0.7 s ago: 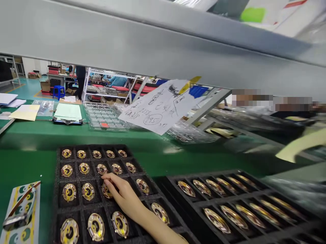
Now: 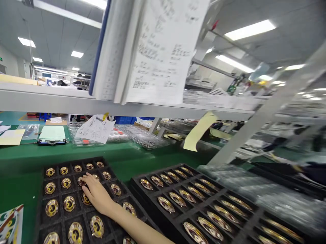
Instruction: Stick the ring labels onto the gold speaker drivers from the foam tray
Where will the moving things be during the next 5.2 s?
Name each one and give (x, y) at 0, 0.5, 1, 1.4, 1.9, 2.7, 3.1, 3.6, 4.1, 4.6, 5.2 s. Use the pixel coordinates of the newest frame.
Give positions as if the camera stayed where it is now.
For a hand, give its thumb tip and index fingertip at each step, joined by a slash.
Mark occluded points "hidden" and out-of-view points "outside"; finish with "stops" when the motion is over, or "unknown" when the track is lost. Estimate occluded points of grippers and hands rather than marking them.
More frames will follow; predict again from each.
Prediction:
gold speaker driver: (81, 181) (79, 183) outside outside outside outside outside outside outside outside outside
right hand: (83, 186)/(79, 181) (73, 180)/(74, 178) outside outside outside outside outside outside outside outside outside

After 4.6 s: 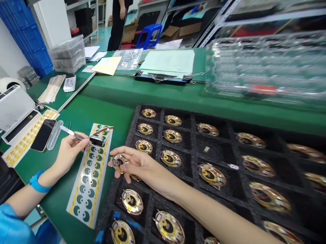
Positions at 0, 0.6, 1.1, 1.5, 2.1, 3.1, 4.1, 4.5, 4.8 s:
metal tweezers: (77, 136) (79, 143) (86, 158) (87, 158) (86, 159) (80, 169) (95, 156) (88, 150) (88, 150)
gold speaker driver: (120, 162) (123, 161) (124, 165) (122, 168) (124, 170) (123, 171) (115, 173) (117, 173) (122, 174)
smartwatch with brown strap: (97, 141) (97, 141) (97, 141) (97, 141) (97, 141) (102, 146) stops
yellow ring label: hidden hidden hidden hidden hidden hidden (116, 185) (111, 177) (111, 176)
left hand: (90, 140)/(87, 140) (90, 148)/(87, 149) (93, 172)/(92, 169) (93, 170)/(92, 169) (93, 173)/(91, 172) (83, 188)/(81, 187) (105, 163)/(101, 161) (92, 151)/(92, 152) (94, 152)/(93, 153)
right hand: (114, 166)/(109, 156) (115, 164)/(110, 155) (115, 167)/(112, 161) (114, 170)/(112, 165) (114, 173)/(110, 168) (112, 171)/(110, 167) (108, 178)/(104, 164) (107, 177)/(104, 166) (108, 177)/(108, 172)

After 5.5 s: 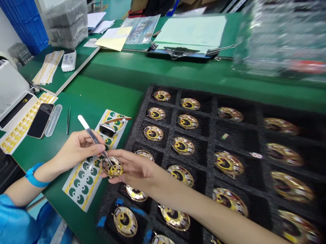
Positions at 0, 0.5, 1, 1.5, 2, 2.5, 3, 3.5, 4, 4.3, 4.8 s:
metal tweezers: (95, 140) (94, 138) (94, 138) (93, 137) (92, 136) (92, 136) (92, 137) (83, 134) (83, 133) (83, 132) (80, 133)
left hand: (110, 148)/(103, 147) (108, 147)/(103, 147) (108, 145)/(101, 145) (108, 145)/(101, 144) (108, 146)/(100, 144) (109, 148)/(101, 145) (106, 147)/(101, 147) (96, 139)/(91, 139) (97, 138)/(92, 137) stops
right hand: (115, 179)/(103, 156) (114, 179)/(100, 156) (114, 177)/(102, 156) (114, 177)/(102, 156) (113, 174)/(102, 155) (113, 174)/(102, 154) (106, 168)/(104, 157) (104, 170)/(107, 160) (110, 162)/(105, 160) (109, 168)/(106, 160) (119, 179)/(105, 164)

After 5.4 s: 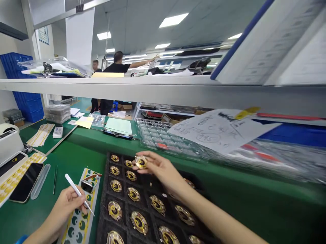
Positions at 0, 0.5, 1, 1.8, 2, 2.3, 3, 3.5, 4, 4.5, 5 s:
metal tweezers: (79, 194) (87, 216) (86, 203) (76, 186) (77, 188) (80, 191) (81, 194) (81, 193) (79, 192) (81, 197) (82, 195)
gold speaker driver: (141, 162) (171, 176) (151, 184) stops
gold speaker driver: (148, 174) (148, 174) (148, 167) (100, 201) (102, 204) (102, 206) (100, 207) (101, 208) (100, 206) (98, 208) (99, 209)
yellow ring label: (141, 163) (171, 177) (151, 185) stops
left hand: (87, 192)/(85, 198) (94, 227)/(90, 228) (95, 211)/(91, 213) (87, 193)/(82, 194) (87, 193)/(82, 194) (90, 193)/(84, 196) (91, 196)/(86, 199) (91, 197)/(86, 199) (91, 199)/(85, 200) (91, 202)/(89, 203) (93, 202)/(89, 202)
right hand: (138, 161)/(136, 155) (167, 173)/(162, 170) (146, 164)/(148, 165) (97, 193)/(95, 193) (101, 201)/(95, 198) (99, 203)/(95, 201) (98, 202)/(95, 201) (98, 203)/(94, 200) (99, 202)/(92, 197) (99, 208)/(90, 201) (99, 208)/(91, 202)

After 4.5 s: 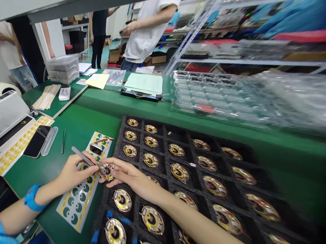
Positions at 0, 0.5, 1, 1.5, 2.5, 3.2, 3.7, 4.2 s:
metal tweezers: (88, 161) (88, 158) (87, 157) (87, 156) (79, 158) (80, 161) (78, 153) (86, 155)
gold speaker driver: (106, 171) (107, 171) (107, 171) (112, 170) (115, 170) (114, 170) (112, 170) (105, 181)
yellow ring label: hidden hidden hidden hidden hidden (89, 181) (89, 180) (106, 179)
left hand: (98, 166)/(96, 166) (101, 166)/(96, 165) (99, 165)/(93, 163) (98, 163)/(93, 159) (87, 170)/(84, 166) (87, 172)/(85, 169) (83, 159)/(81, 159) (98, 161)/(93, 161)
right hand: (107, 171)/(97, 163) (107, 171)/(99, 164) (108, 172)/(99, 164) (105, 177)/(103, 165) (106, 174)/(107, 167) (106, 173)/(107, 166) (107, 172)/(104, 164) (102, 192)/(95, 174)

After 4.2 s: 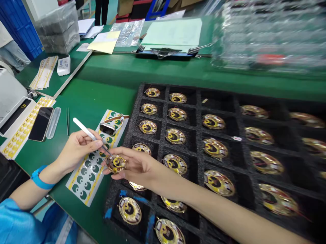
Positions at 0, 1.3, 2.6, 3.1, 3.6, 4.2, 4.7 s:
metal tweezers: (92, 136) (94, 138) (93, 138) (92, 137) (92, 137) (84, 134) (86, 133)
left hand: (106, 143)/(101, 143) (106, 146)/(104, 144) (111, 146)/(105, 146) (111, 146)/(105, 145) (112, 146)/(105, 146) (102, 142)/(97, 140) (101, 139)/(96, 137)
right hand: (114, 174)/(104, 156) (119, 166)/(107, 152) (116, 169)/(107, 153) (116, 170)/(108, 154) (114, 168)/(109, 154) (111, 165)/(112, 158) (113, 163)/(110, 161)

